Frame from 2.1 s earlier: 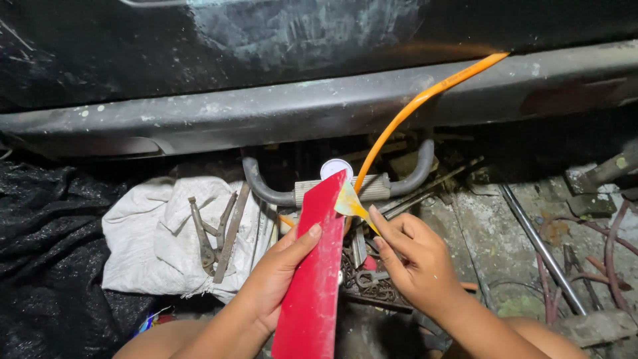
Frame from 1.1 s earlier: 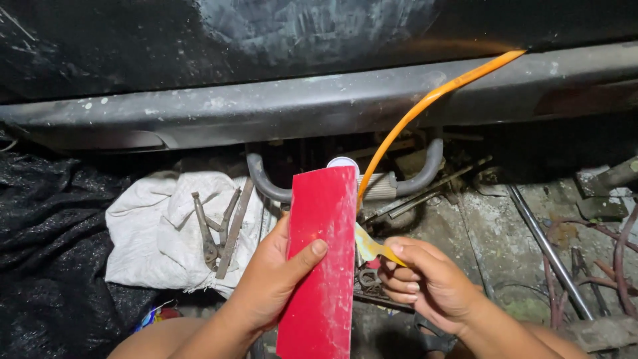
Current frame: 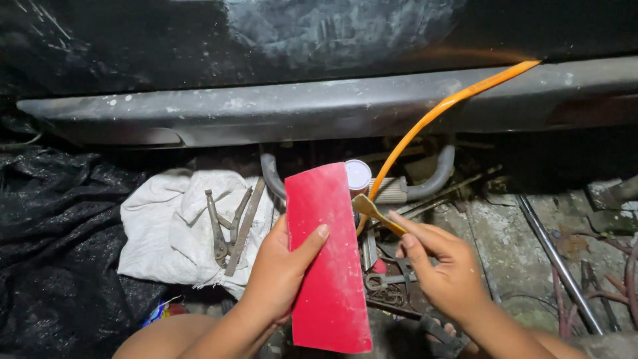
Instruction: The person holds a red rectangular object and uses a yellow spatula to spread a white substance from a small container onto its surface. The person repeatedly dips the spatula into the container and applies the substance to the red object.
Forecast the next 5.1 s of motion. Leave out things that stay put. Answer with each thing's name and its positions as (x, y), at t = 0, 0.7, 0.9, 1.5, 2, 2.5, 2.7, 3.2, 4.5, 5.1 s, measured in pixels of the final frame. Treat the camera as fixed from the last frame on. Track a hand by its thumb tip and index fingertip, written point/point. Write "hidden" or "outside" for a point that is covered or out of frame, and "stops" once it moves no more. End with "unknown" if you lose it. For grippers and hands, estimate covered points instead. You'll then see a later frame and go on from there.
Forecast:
red rectangular plastic sheet: (327, 259) (333, 249) (338, 251) (350, 252) (329, 248) (316, 252) (315, 257) (320, 253) (350, 257) (341, 253)
yellow spatula: (376, 213) (368, 220) (373, 219) (403, 221) (399, 226) (373, 250) (369, 252) (377, 238) (406, 215) (514, 205)
left hand: (324, 227)/(323, 215) (335, 226)/(324, 212) (340, 230)/(330, 213) (357, 237)/(346, 214) (328, 221)/(321, 208) (318, 235)/(309, 216) (317, 237)/(310, 213) (326, 247)/(313, 223) (350, 228)/(344, 219) (337, 229)/(332, 214)
right hand: (405, 238)/(392, 213) (387, 248)/(373, 220) (391, 249)/(376, 221) (417, 233)/(398, 221) (424, 234)/(412, 242) (382, 250)/(392, 268) (379, 252)/(386, 270) (391, 242)/(392, 264) (426, 241)/(415, 217) (476, 246)/(478, 220)

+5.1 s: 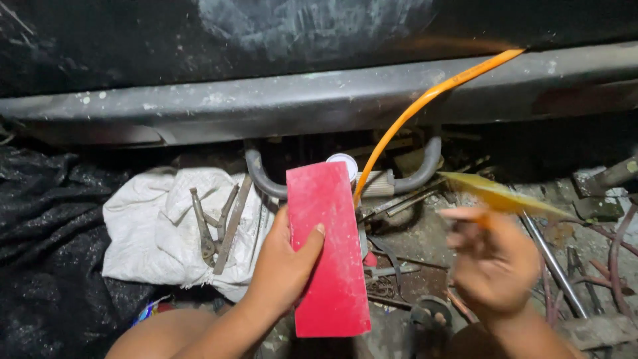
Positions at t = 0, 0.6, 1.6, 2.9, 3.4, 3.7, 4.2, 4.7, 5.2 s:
red rectangular plastic sheet: (326, 249) (310, 240) (320, 250) (318, 224) (320, 263) (301, 239) (278, 209) (338, 216) (348, 216)
yellow spatula: (498, 197) (386, 199) (344, 209) (374, 222) (364, 206) (373, 191) (362, 222) (339, 211) (342, 205)
left hand: (321, 225)/(317, 209) (305, 217)/(301, 199) (310, 214)/(315, 205) (319, 230)/(318, 217) (325, 225)/(335, 217) (302, 204)/(313, 207) (276, 199)/(270, 186) (315, 235)/(332, 216) (316, 236)/(332, 216)
right hand: (461, 239)/(464, 213) (401, 231)/(411, 250) (368, 250)/(352, 214) (388, 228)/(386, 246) (387, 234)/(379, 204) (395, 223)/(390, 194) (383, 226)/(366, 219) (364, 236)/(362, 261) (368, 235)/(369, 263)

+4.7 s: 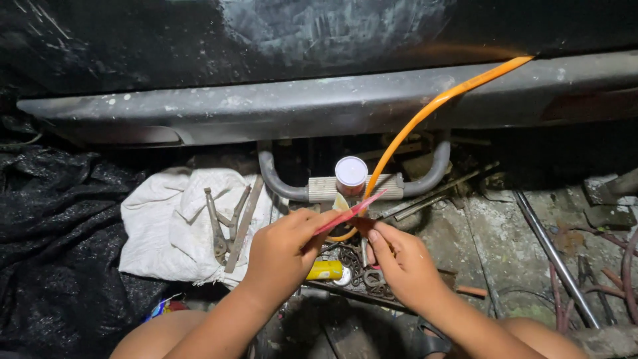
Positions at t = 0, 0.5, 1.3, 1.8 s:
red rectangular plastic sheet: (347, 214) (356, 214) (303, 241) (304, 215)
yellow spatula: (347, 209) (350, 204) (354, 212) (361, 233)
left hand: (324, 232)/(341, 213) (325, 234)/(341, 214) (310, 207)/(319, 214) (305, 207)/(304, 198)
right hand: (371, 234)/(369, 259) (376, 233)/(376, 260) (384, 238)/(367, 213) (377, 233)/(383, 255)

